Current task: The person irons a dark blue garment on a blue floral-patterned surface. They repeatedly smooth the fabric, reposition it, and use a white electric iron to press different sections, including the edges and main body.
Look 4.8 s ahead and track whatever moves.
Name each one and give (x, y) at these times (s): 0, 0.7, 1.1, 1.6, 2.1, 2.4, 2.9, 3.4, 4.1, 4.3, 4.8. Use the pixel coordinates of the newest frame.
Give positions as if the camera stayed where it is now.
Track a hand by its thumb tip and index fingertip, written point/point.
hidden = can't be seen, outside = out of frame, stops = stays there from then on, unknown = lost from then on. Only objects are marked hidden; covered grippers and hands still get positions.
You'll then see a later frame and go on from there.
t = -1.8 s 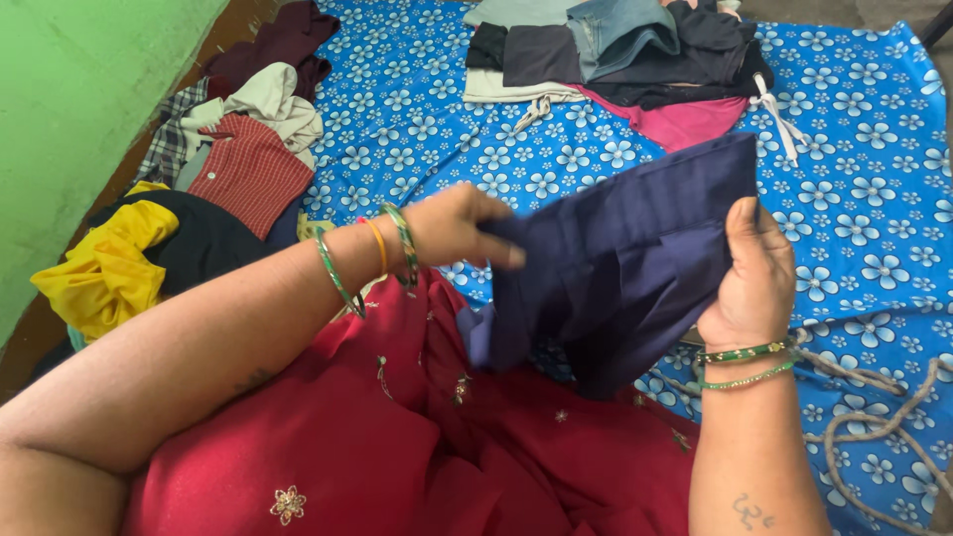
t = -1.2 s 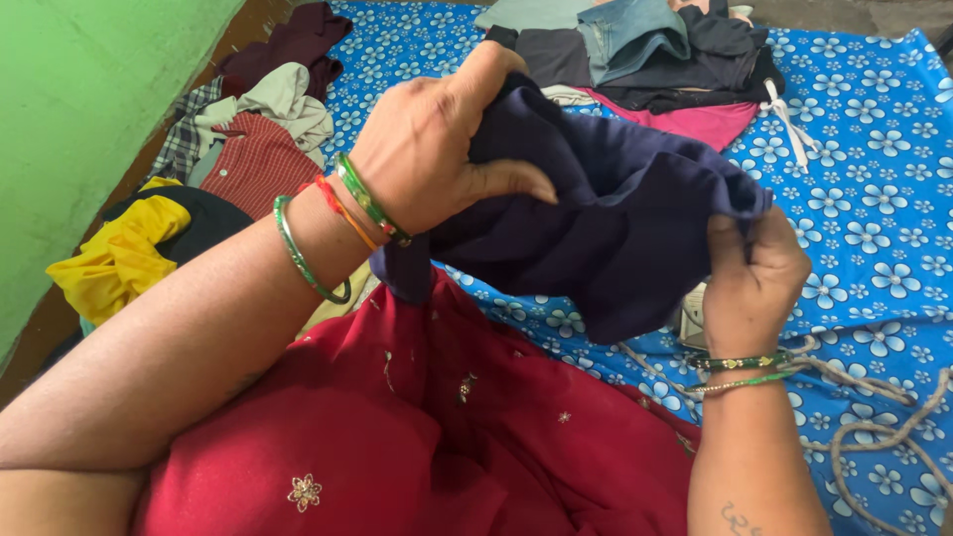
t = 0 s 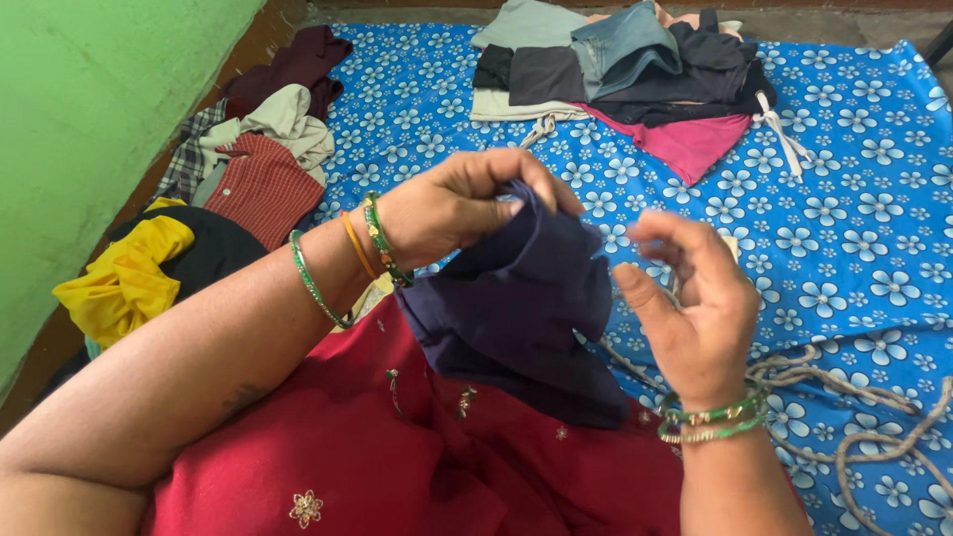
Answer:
navy blue pleated skirt: (514, 305) (551, 301) (629, 269) (624, 188) (553, 314) (541, 308) (542, 303) (538, 305) (542, 302) (538, 282) (521, 194)
left hand: (520, 215)/(547, 211) (564, 275)/(590, 227) (512, 291)/(513, 275) (501, 100)/(500, 87) (542, 295)/(555, 189) (557, 274)/(552, 252) (522, 246)/(547, 202) (561, 225)/(541, 248) (563, 251)/(557, 224) (539, 220)/(534, 200) (432, 76)/(435, 58)
right hand: (603, 276)/(625, 230) (606, 283)/(640, 257) (743, 229)/(779, 215) (730, 246)/(774, 216) (585, 274)/(590, 254) (588, 277)/(598, 247) (618, 264)/(624, 258) (597, 274)/(606, 272) (588, 279)/(622, 231) (581, 313)/(592, 275) (675, 262)/(679, 249)

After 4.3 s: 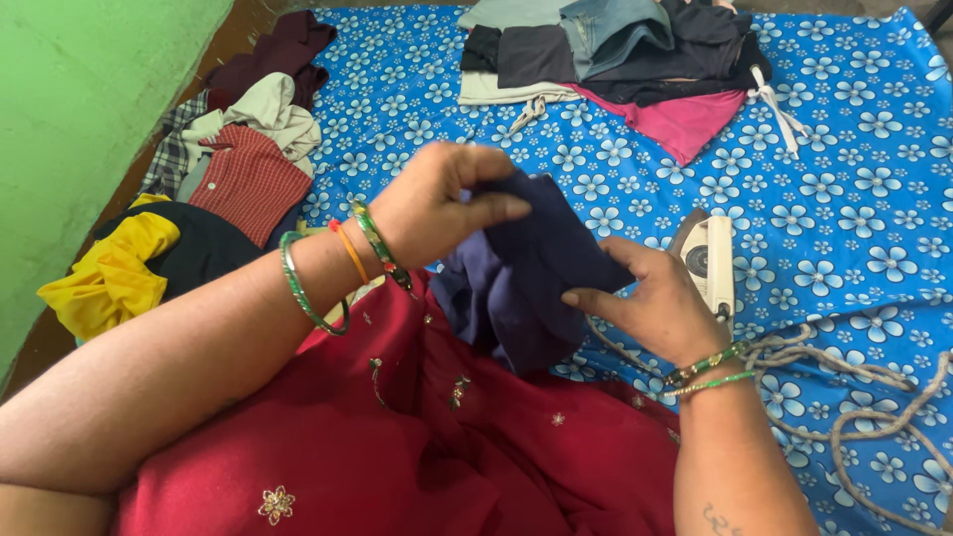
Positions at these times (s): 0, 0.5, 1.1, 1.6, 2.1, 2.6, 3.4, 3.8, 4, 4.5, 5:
navy blue pleated skirt: (524, 271) (502, 180) (542, 200) (597, 240) (586, 276) (569, 38) (551, 190) stops
white electric iron: (706, 271) (706, 271) (706, 271) (706, 271) (706, 271) (706, 271) (712, 285) (765, 278) (746, 252) (629, 253) (615, 266)
left hand: (520, 206)/(514, 186) (395, 61)/(397, 42) (350, 135)/(354, 97) (396, 194)/(393, 166) (358, 252)/(385, 232) (364, 43)/(375, 27) (406, 287)/(424, 268) (400, 263)/(410, 235) (426, 212)/(430, 187) (474, 261)/(441, 255) (486, 264)/(465, 275)
right hand: (570, 300)/(580, 260) (667, 241)/(670, 227) (818, 203)/(841, 208) (923, 220)/(907, 206) (940, 216)/(909, 193) unknown

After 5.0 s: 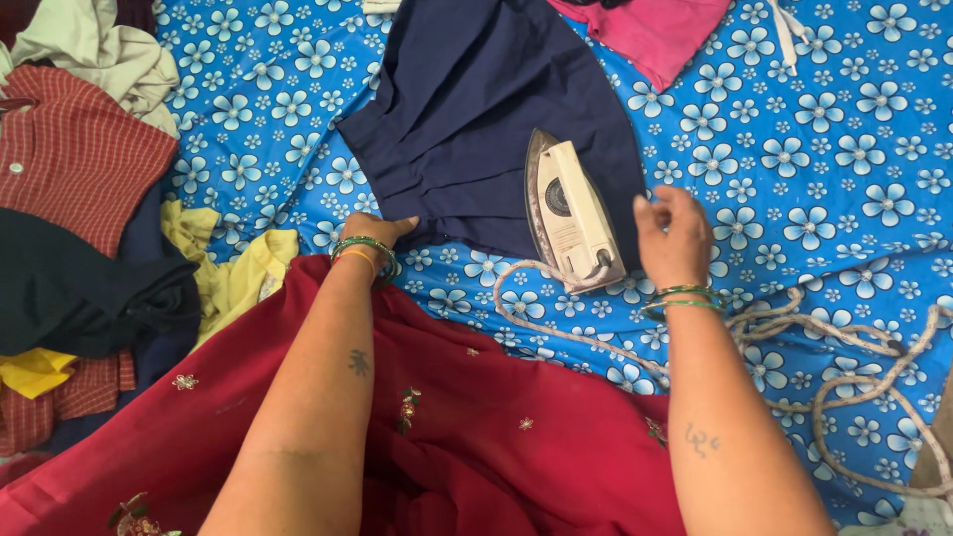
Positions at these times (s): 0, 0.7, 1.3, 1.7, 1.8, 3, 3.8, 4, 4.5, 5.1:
navy blue pleated skirt: (484, 119) (527, 149) (534, 146) (534, 147) (528, 147) (530, 161) (531, 158) (534, 152) (545, 161) (541, 148)
white electric iron: (570, 211) (570, 211) (586, 215) (530, 231) (567, 214) (611, 231) (610, 206) (612, 243) (598, 225) (620, 240)
left hand: (415, 222)/(391, 236) (447, 276)/(435, 280) (468, 277)/(450, 248) (475, 286)/(447, 257) (474, 287)/(445, 257) (490, 318)/(483, 265) (497, 333)/(496, 277) (502, 330)/(498, 275) (513, 303)/(496, 240) (499, 293)/(526, 268)
right hand: (629, 209)/(650, 197) (702, 234)/(719, 233) (586, 240)/(607, 193) (548, 248)/(562, 202) (582, 227)/(603, 186) (613, 241)/(639, 210) (607, 207)/(636, 185) (607, 245)/(638, 223) (594, 224)/(621, 201) (618, 245)/(647, 216)

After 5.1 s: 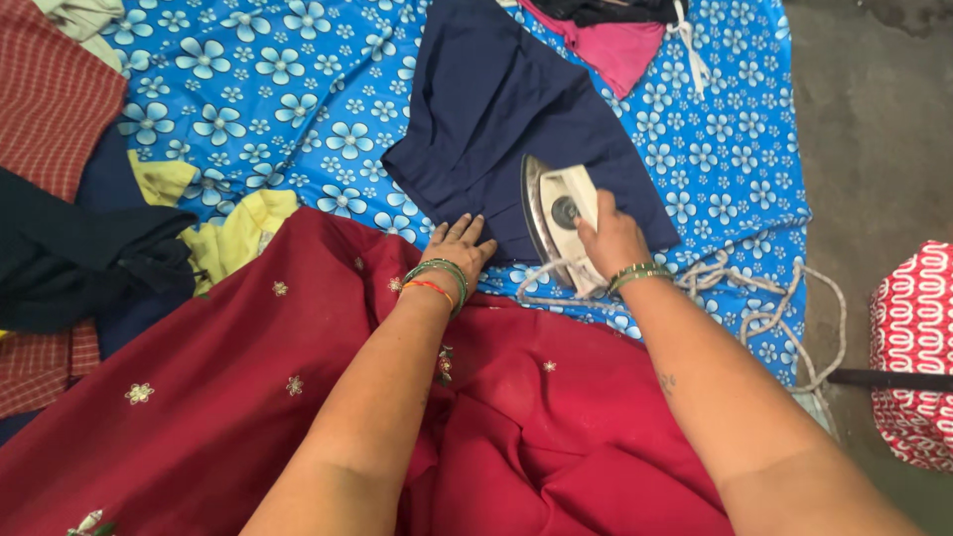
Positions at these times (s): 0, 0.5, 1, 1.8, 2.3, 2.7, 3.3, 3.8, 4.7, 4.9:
white electric iron: (566, 220) (612, 175) (631, 219) (640, 232) (637, 196) (639, 243) (673, 220) (558, 193) (620, 214) (616, 194)
right hand: (578, 221)/(599, 198) (620, 173)/(647, 156) (647, 221)/(668, 199) (654, 233)/(675, 209) (646, 198)/(666, 177) (654, 246)/(669, 218) (679, 209)/(712, 191) (578, 202)/(592, 169) (630, 214)/(654, 198) (626, 194)/(649, 180)

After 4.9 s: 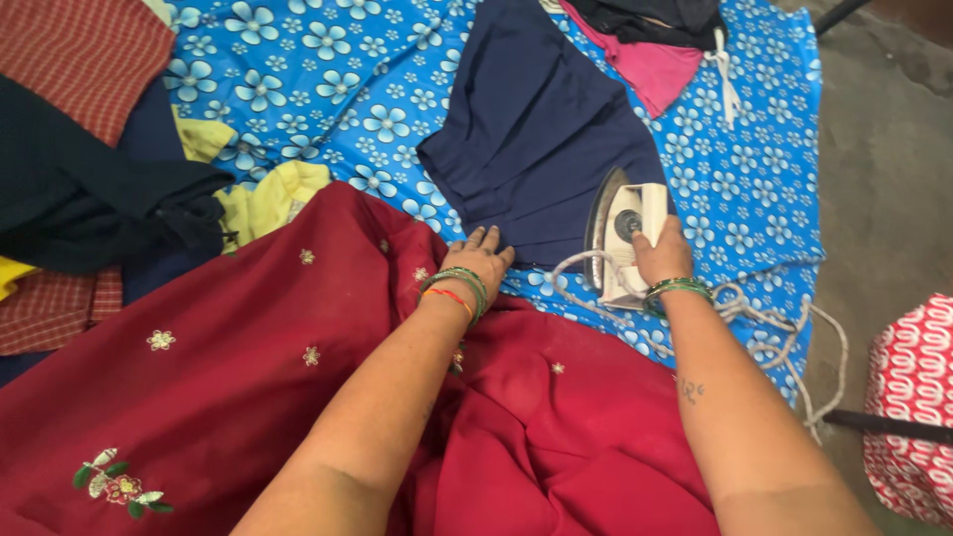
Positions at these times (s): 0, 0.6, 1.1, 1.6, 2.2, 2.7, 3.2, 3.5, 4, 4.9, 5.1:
navy blue pleated skirt: (539, 146) (547, 129) (530, 123) (542, 123) (544, 118) (547, 123) (542, 115) (533, 116) (534, 112) stops
white electric iron: (627, 235) (563, 212) (574, 153) (576, 209) (637, 141) (645, 236) (655, 176) (616, 210) (639, 150) (635, 196) (644, 170)
left hand: (493, 273)/(511, 247) (494, 250)/(495, 212) (502, 246)/(491, 206) (494, 239)/(493, 203) (490, 243)/(491, 204) (492, 247)/(491, 204) (489, 246)/(490, 205) (489, 246)/(507, 206) (498, 251)/(513, 213) (495, 246)/(509, 216) (499, 237)/(509, 217)
right hand: (637, 237)/(661, 229) (577, 219)/(592, 197) (581, 149)/(606, 136) (589, 218)/(614, 167) (646, 144)/(686, 97) (656, 240)/(696, 195) (667, 183)/(707, 137) (633, 219)/(659, 167) (651, 155)/(682, 102) (648, 204)/(681, 156) (652, 174)/(689, 127)

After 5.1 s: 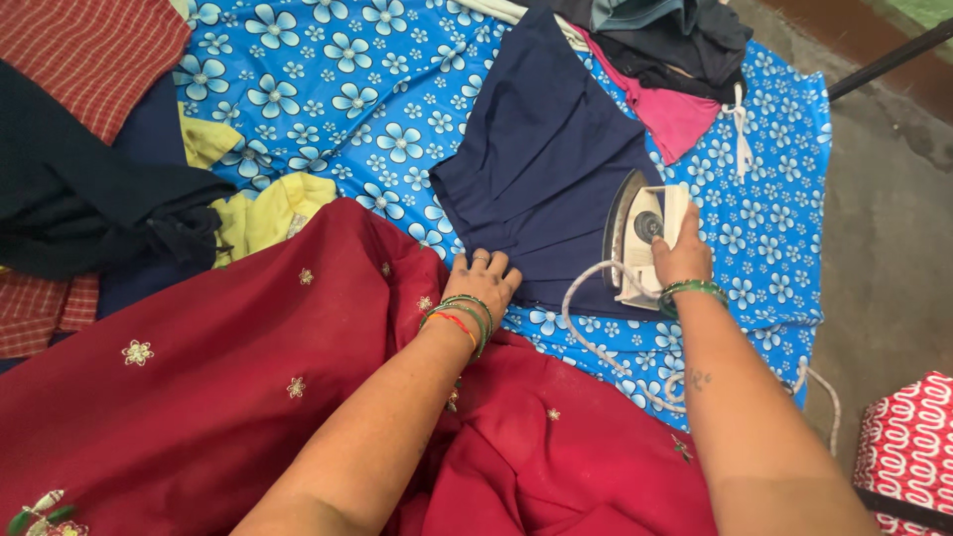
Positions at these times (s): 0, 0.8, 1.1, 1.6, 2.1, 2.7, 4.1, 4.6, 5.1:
white electric iron: (646, 238) (651, 212) (634, 246) (638, 218) (635, 233) (655, 294) (531, 259) (557, 298) (510, 273)
left hand: (495, 295)/(507, 274) (498, 301)/(508, 274) (494, 305)/(508, 273) (495, 304)/(506, 275) (493, 302)/(506, 274) (493, 302)/(505, 277) (475, 243)/(461, 223) (451, 192)/(448, 210) (423, 185)/(421, 187)
right hand: (654, 244)/(695, 202) (661, 217)/(699, 171) (647, 250)/(675, 203) (647, 222)/(683, 178) (648, 234)/(683, 190) (668, 305)/(703, 260) (548, 271)/(560, 213) (578, 314)/(586, 256) (531, 281)/(537, 223)

